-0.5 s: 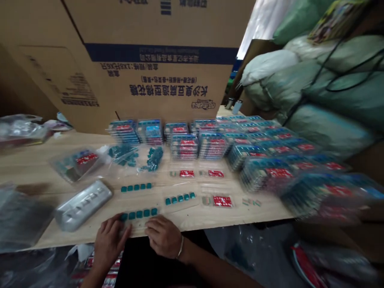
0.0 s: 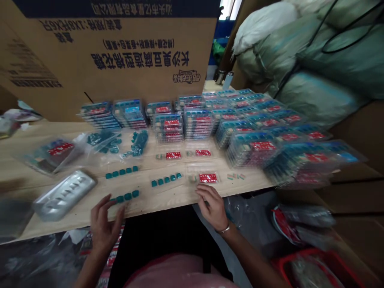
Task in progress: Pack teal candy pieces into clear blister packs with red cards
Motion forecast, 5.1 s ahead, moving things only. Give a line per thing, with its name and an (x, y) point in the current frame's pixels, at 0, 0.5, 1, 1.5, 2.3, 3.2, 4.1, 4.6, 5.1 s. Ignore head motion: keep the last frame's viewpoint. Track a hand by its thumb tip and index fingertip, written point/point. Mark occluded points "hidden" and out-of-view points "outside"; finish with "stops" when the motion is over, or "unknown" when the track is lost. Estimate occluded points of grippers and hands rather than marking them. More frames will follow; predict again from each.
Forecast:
clear blister tray with five teal candies: (167, 180) (167, 180) (167, 182) (165, 192) (164, 213) (207, 172) (197, 179) (195, 182) (195, 182)
clear blister tray with five teal candies: (124, 198) (120, 200) (120, 200) (120, 200) (120, 200) (120, 200) (120, 200) (123, 201) (141, 211)
clear blister pack with red card: (205, 177) (205, 177) (205, 177) (205, 177) (205, 177) (205, 177) (197, 187) (197, 191) (197, 191)
left hand: (123, 209)/(117, 204) (176, 204)/(186, 202) (170, 200)/(171, 191) (168, 212)/(169, 205) (150, 217)/(156, 207) (195, 171)/(193, 170) (192, 188)/(194, 176) (114, 218)/(104, 204) (129, 219)/(135, 208)
right hand: (203, 197)/(195, 193) (160, 250)/(155, 216) (212, 192)/(207, 184) (214, 196)/(209, 187) (182, 217)/(172, 212) (220, 172)/(221, 161) (205, 168)/(203, 167) (148, 204)/(141, 191) (153, 213)/(145, 206)

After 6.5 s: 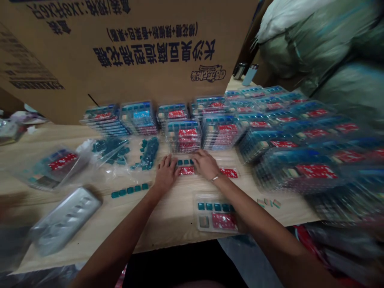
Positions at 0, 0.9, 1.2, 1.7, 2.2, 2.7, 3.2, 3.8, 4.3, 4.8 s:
clear blister tray with five teal candies: (216, 207) (216, 207) (216, 207) (216, 207) (216, 207) (216, 207) (216, 207) (216, 207) (211, 210) (169, 166)
clear blister tray with five teal candies: (130, 190) (143, 225) (150, 239) (131, 251) (100, 283) (145, 244) (157, 213) (146, 217) (149, 218) (157, 225)
clear blister pack with red card: (217, 219) (217, 219) (217, 219) (217, 219) (217, 219) (217, 219) (217, 219) (217, 219) (214, 222) (170, 175)
clear blister pack with red card: (227, 172) (227, 172) (221, 177) (209, 188) (135, 251) (142, 243) (151, 233) (148, 231) (153, 231) (160, 241)
left hand: (178, 169)/(176, 160) (144, 251)/(134, 225) (141, 255)/(143, 234) (112, 271)/(122, 251) outside/(87, 284) (113, 270)/(109, 248) (131, 252)/(135, 245) (140, 249)/(127, 233) (149, 247)/(141, 224) (152, 254)/(149, 230)
right hand: (195, 160)/(193, 159) (153, 240)/(143, 221) (222, 184)/(216, 179) (212, 199)/(209, 195) (150, 261)/(131, 256) (162, 249)/(154, 238) (169, 225)/(164, 213) (158, 214)/(151, 199) (210, 238)/(200, 197) (176, 183)/(167, 157)

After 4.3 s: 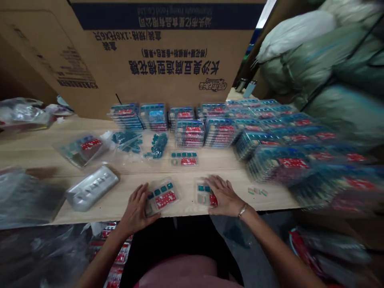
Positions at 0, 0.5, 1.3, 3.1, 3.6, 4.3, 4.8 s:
clear blister tray with five teal candies: (209, 190) (177, 153) (189, 161) hidden hidden hidden hidden
clear blister tray with five teal candies: (158, 192) (165, 197) (160, 199) (226, 159) stops
clear blister pack with red card: (211, 198) (178, 160) (189, 168) hidden hidden hidden hidden
clear blister pack with red card: (161, 201) (167, 208) (160, 211) (224, 166) stops
left hand: (157, 214)/(152, 195) (159, 219)/(159, 198) (149, 224)/(142, 210) (101, 190)/(96, 186) (98, 190)/(98, 182) (94, 192)/(103, 177) (92, 189)/(97, 187)
right hand: (207, 211)/(201, 180) (181, 168)/(175, 147) (175, 223)/(159, 192) (168, 188)/(164, 185) (131, 153)/(131, 146) (143, 151)/(141, 149) (149, 156)/(146, 154)

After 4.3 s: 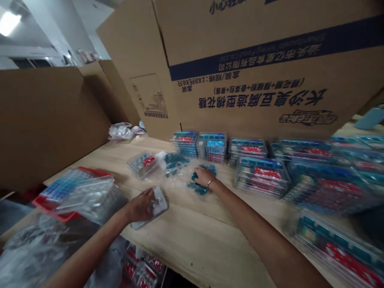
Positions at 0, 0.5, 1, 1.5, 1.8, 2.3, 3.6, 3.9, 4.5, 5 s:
clear plastic blister tray: hidden (143, 213) (208, 257) (226, 257) (218, 258) (218, 258) (218, 258) (218, 260) (222, 266) (221, 272)
teal candy piece: hidden hidden hidden (259, 265) (258, 273) outside outside (234, 264) (236, 269) (236, 269)
teal candy piece: hidden hidden hidden hidden hidden hidden hidden hidden (230, 224) (230, 263)
left hand: (150, 212)/(159, 199) (150, 211)/(154, 209) (213, 277)/(215, 261) (217, 245)/(218, 244) (251, 273)/(259, 269) outside outside (222, 275)/(220, 276) (219, 263)/(219, 256) (235, 275)/(226, 268)
right hand: (196, 179)/(195, 177) (203, 187)/(199, 184) (223, 214)/(218, 208) (264, 266)/(257, 257) (257, 274)/(252, 267) outside outside (237, 273)/(234, 277) (227, 227)/(223, 225) (233, 276)/(230, 263)

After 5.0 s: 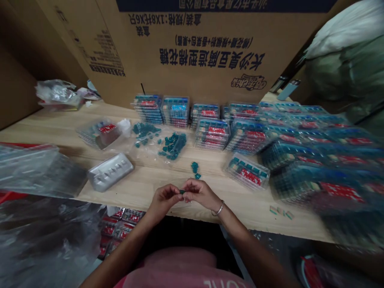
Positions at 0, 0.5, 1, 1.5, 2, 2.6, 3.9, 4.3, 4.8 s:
teal candy piece: (182, 192) (184, 218) (183, 215) (187, 231) (178, 204) (179, 193) hidden (177, 196) (177, 196)
teal candy piece: (197, 176) (197, 176) (197, 176) (197, 176) (197, 176) (198, 175) (189, 198) (186, 208) (185, 217)
left hand: (184, 197)/(179, 196) (185, 219)/(180, 221) (185, 218)/(181, 217) (186, 232)/(183, 230) (176, 210)/(175, 212) (178, 195)/(182, 191) (187, 202)/(190, 198) (187, 212)/(187, 209) (186, 220)/(185, 217)
right hand: (182, 198)/(182, 193) (182, 224)/(190, 222) (184, 221)/(188, 216) (187, 231)/(186, 233) (184, 204)/(184, 205) (199, 180)/(194, 180) (191, 200)/(194, 200) (188, 212)/(187, 212) (187, 219)/(189, 221)

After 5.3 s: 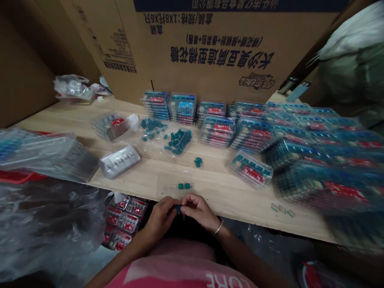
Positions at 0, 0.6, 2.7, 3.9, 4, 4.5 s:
clear plastic blister tray: (176, 186) (177, 189) hidden (186, 178) stops
teal candy piece: (179, 209) (175, 187) hidden hidden hidden (184, 184)
teal candy piece: hidden hidden hidden (184, 187) (184, 187) (183, 211)
left hand: (176, 208)/(182, 205) (174, 189)/(176, 185) (188, 156)/(190, 152) (184, 188)/(183, 180) (184, 191)/(184, 183) (183, 213)/(180, 215)
right hand: (179, 209)/(183, 207) (188, 175)/(185, 175) (203, 162)/(199, 156) (188, 190)/(184, 187) (189, 193)/(183, 193) (185, 212)/(184, 213)

